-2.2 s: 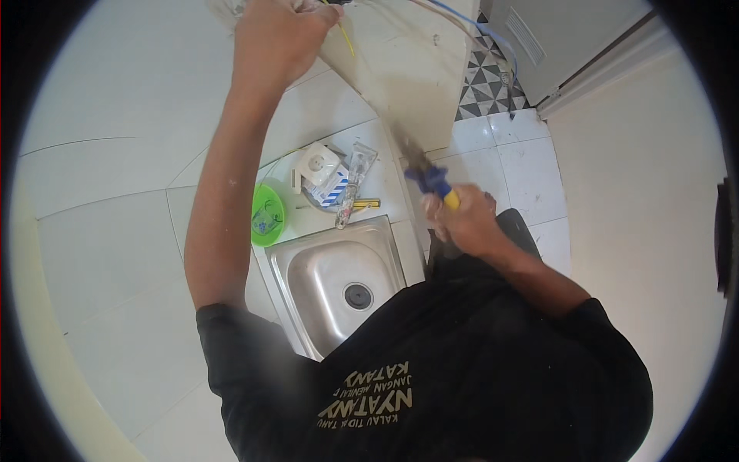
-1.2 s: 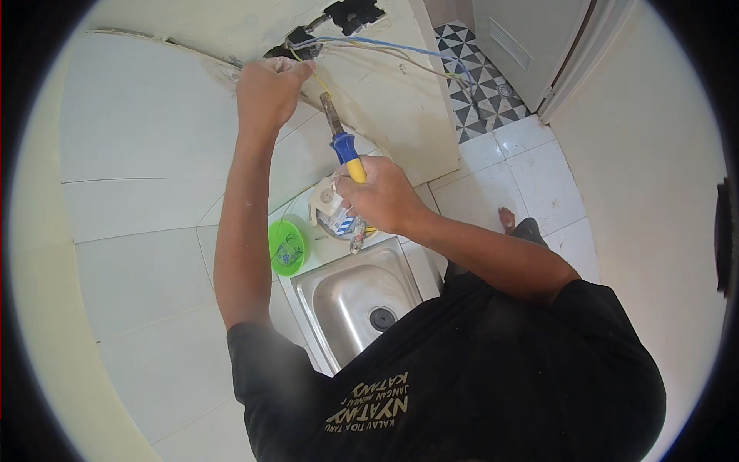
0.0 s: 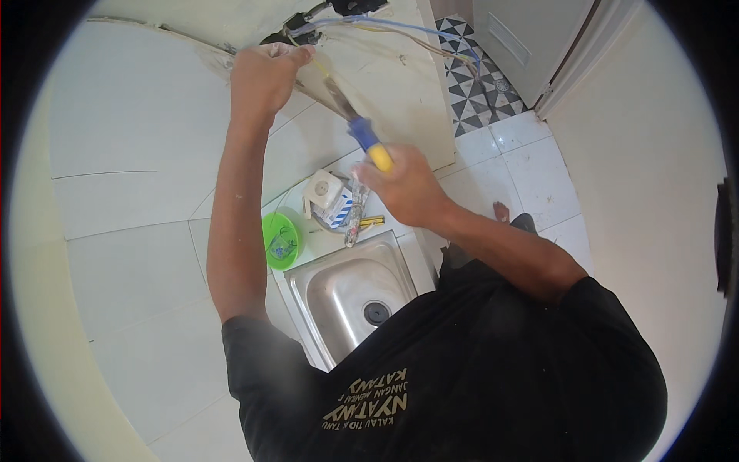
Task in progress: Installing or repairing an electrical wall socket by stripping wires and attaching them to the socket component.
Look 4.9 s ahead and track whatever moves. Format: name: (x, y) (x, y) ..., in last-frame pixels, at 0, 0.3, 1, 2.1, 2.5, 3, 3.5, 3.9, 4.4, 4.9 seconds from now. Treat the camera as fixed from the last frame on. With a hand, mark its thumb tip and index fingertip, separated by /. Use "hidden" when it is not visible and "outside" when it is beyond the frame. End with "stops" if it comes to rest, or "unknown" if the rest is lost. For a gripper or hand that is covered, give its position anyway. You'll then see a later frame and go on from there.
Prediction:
blue and yellow pliers: (361, 129) (440, 177) (383, 165) (335, 175) stops
white socket faceplate: (322, 187) (322, 187) (320, 187) (321, 241) (354, 238) (354, 244) (390, 279) (332, 258) (328, 247) (299, 199)
clear plastic wrapper: (322, 187) (322, 187) (322, 185) (328, 237) (362, 232) (365, 235) (399, 266) (350, 253) (338, 237) (312, 237)
yellow wire: (318, 61) (307, 72) (301, 68) stops
left hand: (309, 54)/(291, 77) (300, 55)/(281, 80) (341, 188)/(299, 175) (327, 240)/(322, 219) (364, 237)/(355, 228) (345, 249)/(344, 227) (376, 253)/(384, 255) (312, 251)/(317, 244) (316, 242)/(320, 240) (285, 247)/(289, 248)
right hand: (359, 178)/(370, 182) (447, 206)/(448, 202) (401, 176)/(397, 167) (336, 219)/(328, 211) (351, 207)/(352, 206) (362, 221)/(368, 219) (382, 258)/(395, 252) (378, 277)/(384, 267) (342, 246)/(338, 234) (310, 174)/(316, 177)

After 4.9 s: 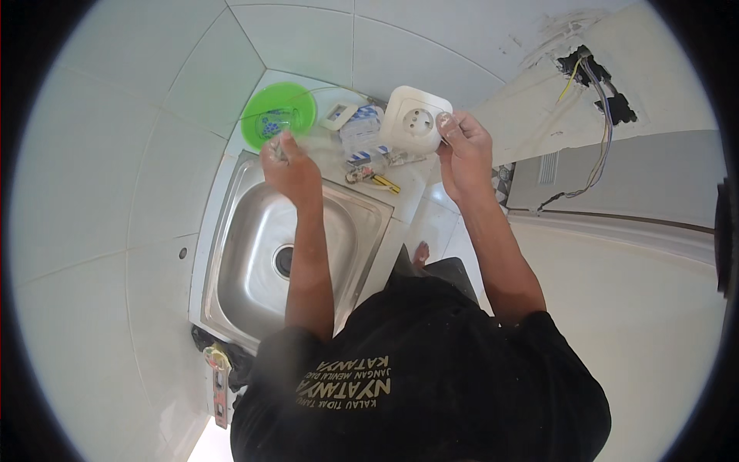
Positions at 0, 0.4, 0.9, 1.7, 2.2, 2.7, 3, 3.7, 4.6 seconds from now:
white socket faceplate: (417, 121) (380, 145) (290, 197) (331, 174) (354, 164) (360, 163) (361, 164) (368, 173) (365, 171)
socket mechanism with metal frame: hidden (391, 134) (297, 184) hidden hidden hidden hidden hidden hidden
yellow and black screwdriver: (383, 182) (383, 182) (383, 182) (438, 217) (461, 220) (470, 223) (474, 227) (467, 254) (496, 222)
clear plastic wrapper: (314, 147) (327, 90) stops
left hand: (291, 133)/(288, 136) (338, 126)/(378, 111) (262, 190)/(286, 177) (309, 161)/(323, 153) (325, 159)/(340, 142) (329, 158)/(343, 138) (329, 160)/(348, 139) (351, 155)/(358, 146) (350, 161)/(367, 149)
right hand: (443, 114)/(438, 121) (396, 170)/(403, 157) (400, 187)/(403, 180) (457, 223)/(451, 220) (479, 236)/(474, 219) (483, 236)/(480, 223) (486, 234)/(477, 236) (449, 260)/(455, 243) (472, 239)/(476, 223)

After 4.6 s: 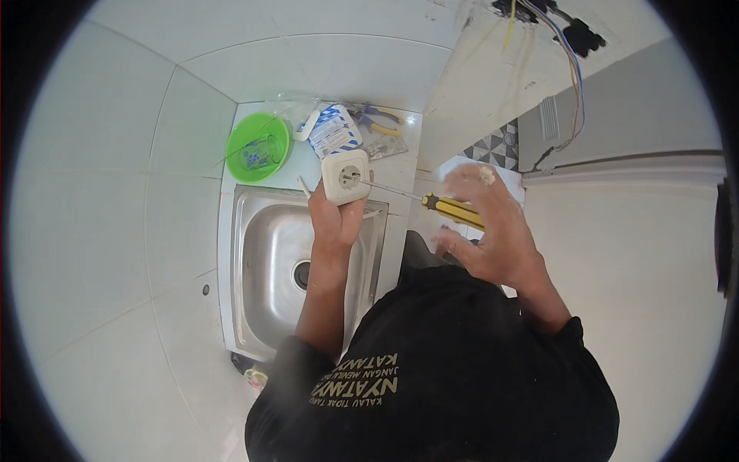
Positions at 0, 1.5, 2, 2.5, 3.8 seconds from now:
white socket faceplate: (346, 177) (384, 195) (392, 197) (384, 206) (381, 203)
yellow and black screwdriver: (445, 208) (483, 174) (486, 171) (462, 178) (441, 181)
left hand: (330, 171)/(344, 154) (340, 186)/(379, 165) (352, 182)/(391, 166) (345, 189)/(381, 174) (346, 185)/(378, 169)
right hand: (449, 225)/(448, 208) (496, 183)/(494, 147) (482, 188)/(501, 133) (467, 198)/(472, 139) (450, 198)/(456, 145)

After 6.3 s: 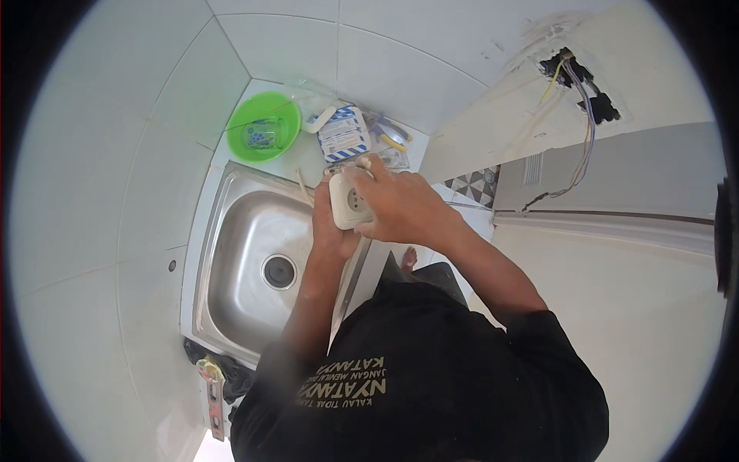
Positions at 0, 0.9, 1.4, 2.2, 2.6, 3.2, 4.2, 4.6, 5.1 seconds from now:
white socket faceplate: (351, 200) (296, 163) (307, 160) stops
socket mechanism with metal frame: (336, 176) (298, 220) (364, 184) (446, 173) (430, 151) (433, 177) (442, 180) (446, 165) (434, 159)
yellow and black screwdriver: (460, 204) (445, 193) (436, 186) (528, 228) (596, 267) (584, 259) (570, 244) (557, 247) (531, 266)
left hand: (322, 181)/(350, 168) (262, 217)/(290, 193) (325, 184)/(346, 152) (411, 151)/(450, 153) (388, 121)/(436, 133) (412, 127)/(446, 143) (432, 136)/(464, 158) (435, 136)/(455, 137) (397, 132)/(446, 138)
right hand: (366, 233)/(354, 171) (311, 171)/(308, 147) (414, 178)/(414, 166) (523, 224)/(522, 202) (612, 276)/(621, 255) (606, 285)/(621, 269) (588, 257)/(603, 254) (570, 254)/(582, 255) (544, 267)/(536, 265)

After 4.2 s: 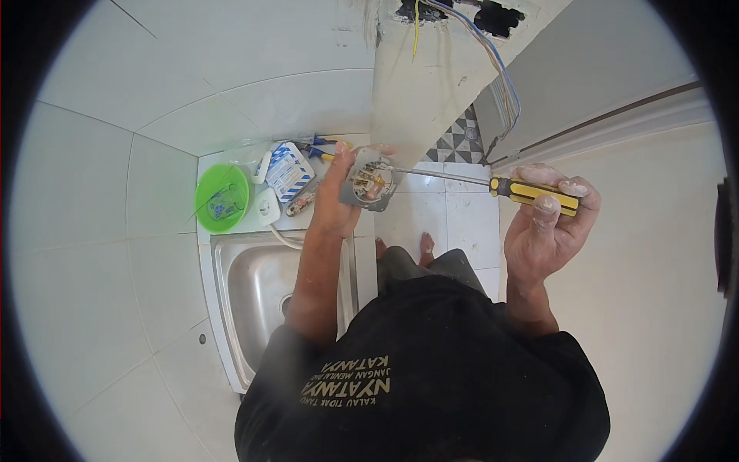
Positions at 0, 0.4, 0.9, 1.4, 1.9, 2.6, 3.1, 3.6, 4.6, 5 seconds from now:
socket mechanism with metal frame: (369, 180) (369, 163) (361, 160) (375, 164) (371, 164) (369, 165) (372, 174) (366, 171) (367, 156) (374, 144)
yellow and black screwdriver: (520, 192) (514, 197) (502, 224) (488, 228) (486, 230) (491, 226) (494, 249) (483, 249) (468, 250) (551, 212)
left hand: (338, 146)/(385, 147) (339, 145)/(369, 130) (316, 153)/(363, 136) (342, 151)/(376, 139) (326, 149)/(368, 136) (336, 151)/(372, 148) (361, 168)/(368, 149) (340, 159)/(374, 130) (323, 156)/(366, 130) (328, 124)/(371, 120)
right hand: (546, 198)/(569, 185) (531, 199)/(548, 194) (515, 221)/(509, 220) (496, 228)/(497, 222) (493, 232)/(497, 224) (500, 229)/(505, 221) (494, 255)/(502, 238) (492, 250)/(489, 240) (479, 248)/(467, 237) (557, 214)/(547, 203)

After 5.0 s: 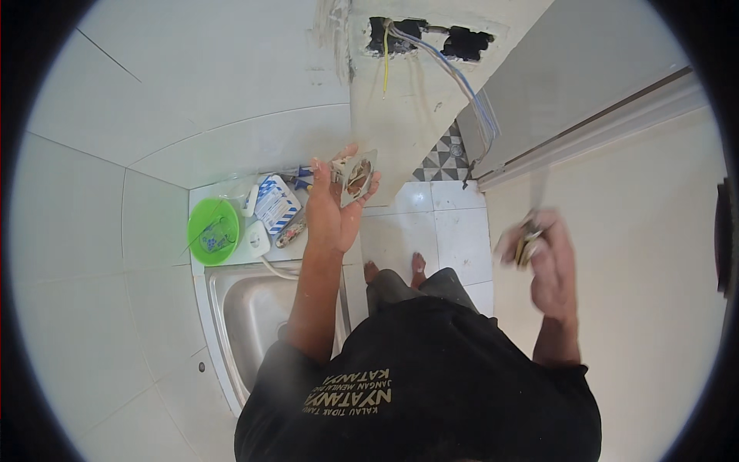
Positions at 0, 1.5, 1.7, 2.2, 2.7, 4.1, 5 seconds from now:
socket mechanism with metal frame: (356, 177) (356, 153) (364, 146) (372, 132) (381, 127) (384, 129) (374, 119)
yellow and black screwdriver: (529, 236) (428, 2) (443, 10) (501, 38) (583, 102) (593, 145) (588, 183)
left hand: (310, 160)/(352, 152) (310, 146)/(356, 132) (318, 137)/(361, 127) (321, 124)/(362, 113) (334, 119)/(371, 109) (332, 120)/(382, 110) (340, 100)/(386, 106)
right hand: (534, 237)/(525, 227) (429, 6)/(441, 12) (455, 16)/(471, 25) (502, 46)/(499, 27) (579, 114)/(577, 87) (589, 160)/(589, 124) (580, 195)/(590, 167)

